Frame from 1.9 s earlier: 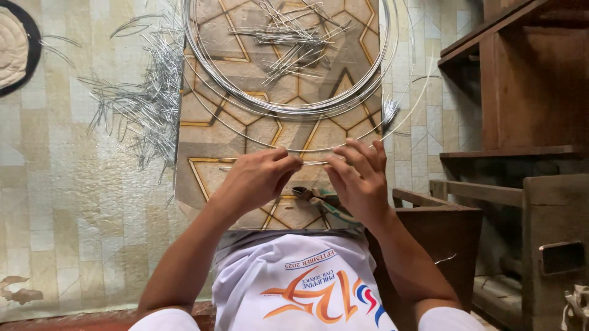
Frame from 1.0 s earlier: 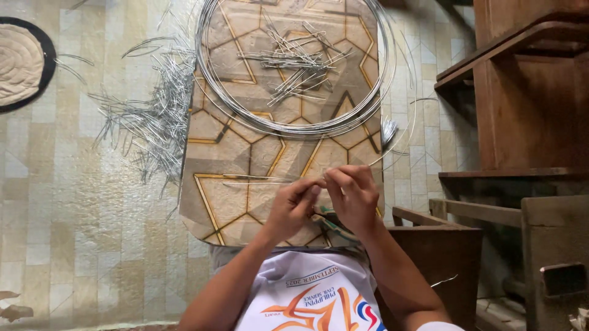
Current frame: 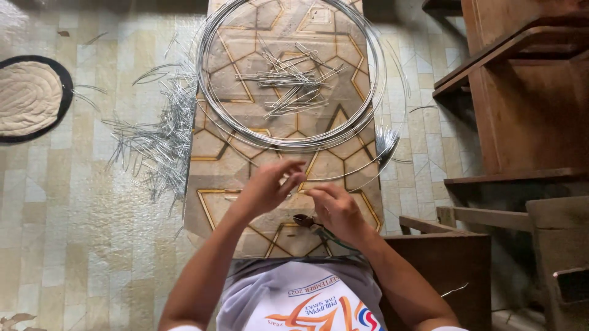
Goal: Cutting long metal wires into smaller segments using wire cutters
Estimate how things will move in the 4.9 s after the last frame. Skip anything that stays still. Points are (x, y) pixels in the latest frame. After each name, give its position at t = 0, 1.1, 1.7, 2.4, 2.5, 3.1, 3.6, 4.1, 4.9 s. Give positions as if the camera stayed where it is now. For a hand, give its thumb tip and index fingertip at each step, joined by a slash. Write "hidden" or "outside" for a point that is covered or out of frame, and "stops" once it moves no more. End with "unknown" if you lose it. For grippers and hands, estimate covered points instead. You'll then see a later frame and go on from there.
long curved wire strand: (331, 184) (304, 179) (305, 178) (293, 180) (292, 178) (303, 189) (304, 199) (313, 196) (310, 184)
small bunch of short wire pieces: (237, 195) (237, 195) (237, 195) (237, 195) (237, 195) (237, 195) (237, 195) (237, 195) (278, 184)
left hand: (300, 178)/(306, 163) (240, 177)/(248, 174) (232, 177)/(237, 175) (231, 183)/(236, 181) (229, 182)/(233, 179) (234, 178)/(238, 176) (242, 188)/(249, 187) (273, 194)/(279, 192) (261, 202)/(260, 197)
right hand: (314, 198)/(306, 193) (320, 178)/(316, 174) (400, 100)/(417, 105) (384, 77)/(385, 75) (385, 82)/(387, 81) (344, 135)/(350, 129) (362, 219)/(373, 202) (314, 213)/(301, 204) (312, 187)/(312, 177)

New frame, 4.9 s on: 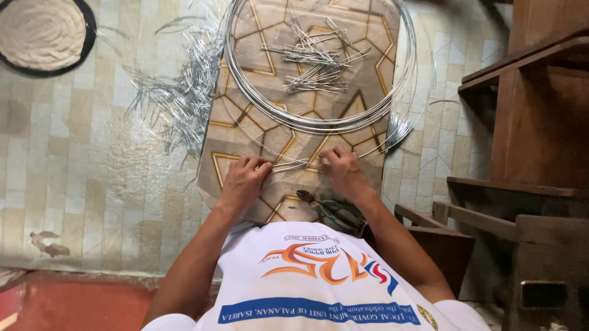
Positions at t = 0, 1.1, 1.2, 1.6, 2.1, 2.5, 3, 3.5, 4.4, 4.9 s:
long curved wire strand: (318, 165) (290, 158) (291, 157) (303, 153) (298, 156) stops
small bunch of short wire pieces: (289, 165) (249, 137) (260, 143) (287, 149) (273, 140) (271, 138) (268, 131) (256, 115) (273, 112) (283, 122)
left hand: (270, 175)/(270, 170) (243, 124)/(244, 122) (264, 131)/(262, 129) (292, 144)/(291, 141) (265, 128)/(271, 121) (263, 127)/(269, 115) (259, 121)/(268, 113) (241, 108)/(250, 104) (257, 104)/(263, 102) (291, 131)/(291, 128)
right hand: (319, 168)/(320, 158) (301, 156)/(308, 150) (301, 152)/(309, 146) (302, 153)/(304, 149) (303, 156)/(305, 149) (306, 152)/(311, 152) (306, 151)/(310, 153) (301, 143)/(302, 143) (295, 133)/(293, 129) (299, 136)/(300, 131)

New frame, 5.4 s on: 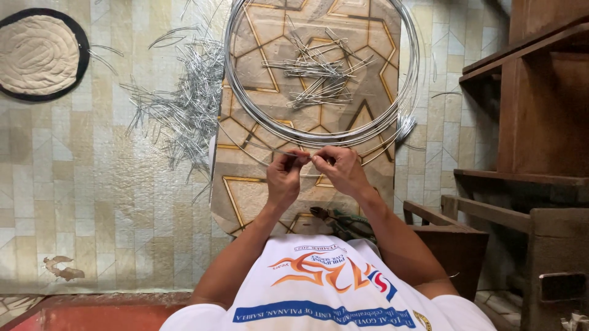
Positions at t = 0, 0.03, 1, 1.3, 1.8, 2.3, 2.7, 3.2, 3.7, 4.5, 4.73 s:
long curved wire strand: (311, 175) (311, 175) (311, 171) (311, 170) (332, 169) (337, 169) (341, 170) (340, 172) (341, 174) stops
small bunch of short wire pieces: (293, 154) (293, 154) (262, 185) (269, 182) (281, 177) stops
left hand: (304, 157)/(305, 155) (303, 158)/(305, 155) (275, 198)/(277, 191) (305, 175)/(307, 163) (321, 163)/(321, 163) (339, 170)/(339, 171) (341, 175)/(342, 175) (339, 177)/(336, 180) (341, 178)/(335, 179) (373, 168)/(371, 165) (369, 168)/(369, 168)
right hand: (313, 160)/(310, 161) (314, 160)/(310, 161) (313, 160)/(310, 161) (309, 165)/(311, 162) (352, 170)/(360, 173) (337, 173)/(365, 166) (323, 171)/(362, 165) (334, 168)/(361, 166) (343, 167)/(351, 169) (332, 188)/(333, 184) (329, 183)/(333, 179)

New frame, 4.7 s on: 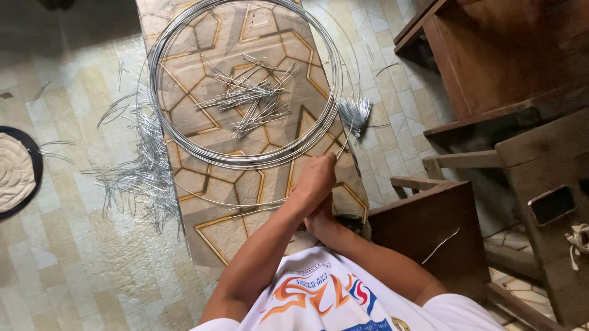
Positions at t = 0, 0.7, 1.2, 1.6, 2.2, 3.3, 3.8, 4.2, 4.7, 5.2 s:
green-handled wire cutters: (344, 221) (318, 228) (319, 206) (314, 203) (315, 202) (320, 223) stops
long curved wire strand: (308, 186) (291, 185) (291, 187) (291, 188) (290, 189) (290, 191) (283, 187) (290, 190) (287, 193) (288, 199)
left hand: (330, 168)/(330, 168) (281, 177)/(282, 179) (283, 189)/(283, 185) (282, 191)/(284, 188) (286, 194)/(287, 194) (278, 193)/(280, 192) (280, 195)/(281, 190) (292, 194)/(296, 188) (273, 204)/(271, 209) (264, 168)/(257, 139)
right hand: (302, 195)/(306, 188) (326, 238)/(327, 220) (317, 206)/(311, 208) (316, 201)/(313, 205) (304, 207)/(314, 207) (317, 206)/(310, 188) (289, 183)/(288, 182) (289, 183)/(290, 180) (294, 196)/(293, 201) (296, 199)/(295, 198)

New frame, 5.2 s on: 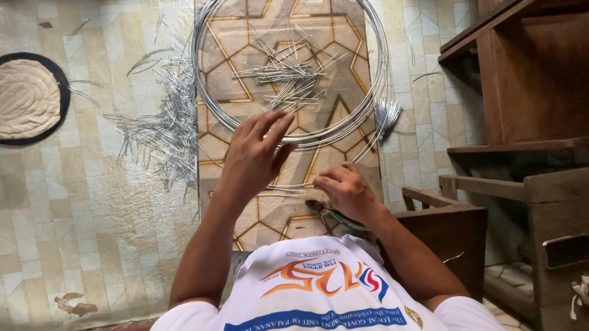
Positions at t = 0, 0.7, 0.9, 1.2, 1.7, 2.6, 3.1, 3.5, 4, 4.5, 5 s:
long curved wire strand: (308, 184) (299, 180) (300, 177) (298, 177) (290, 177) (288, 177) (292, 175) (291, 173) (294, 168) (299, 168) (303, 168)
small bunch of short wire pieces: (281, 192) (264, 200) (251, 201) (282, 185) (251, 174) (252, 160) (261, 160) (261, 162) (270, 164) (267, 167) (258, 170)
left hand: (295, 147)/(296, 116) (296, 202)/(296, 197) (291, 202)/(289, 200) (289, 190)/(288, 183) (257, 163)/(261, 165) (250, 151)/(261, 136) (248, 148)/(258, 143) (243, 150)/(251, 146) (279, 158)/(282, 154) (298, 168)/(294, 166) (294, 169)/(293, 169)
right hand: (317, 186)/(315, 185) (309, 184)/(306, 182) (307, 186)/(303, 183) (301, 185)/(298, 180) (311, 177)/(305, 173) (305, 170)/(305, 171) (304, 175)/(305, 168) (301, 174)/(299, 170) (300, 169)/(298, 168) (301, 169)/(300, 169) (306, 168)/(304, 166)

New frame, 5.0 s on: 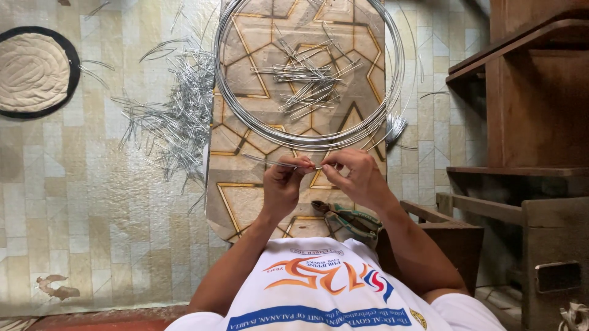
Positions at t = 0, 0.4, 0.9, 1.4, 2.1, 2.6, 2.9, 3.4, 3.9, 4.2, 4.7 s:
long curved wire strand: (318, 166) (318, 165) (315, 166) (307, 172) (319, 170) (330, 172) stops
small bunch of short wire pieces: (278, 163) (277, 165) (286, 168) (269, 195) (278, 190) (284, 186) stops
left hand: (309, 166)/(309, 166) (308, 167)/(309, 167) (308, 169)/(309, 165) (274, 201)/(279, 192) (316, 172)/(320, 169) (345, 175)/(347, 173) (345, 174)/(348, 171) (342, 173)/(337, 177) (336, 175)/(332, 177) stops
right hand: (322, 167)/(319, 165) (321, 166)/(319, 166) (317, 166)/(315, 167) (316, 165)/(315, 166) (321, 170)/(328, 160) (316, 175)/(352, 157) (325, 170)/(350, 156) (333, 164)/(347, 158) (333, 166)/(342, 163) (336, 164)/(339, 163) (337, 164)/(335, 165)

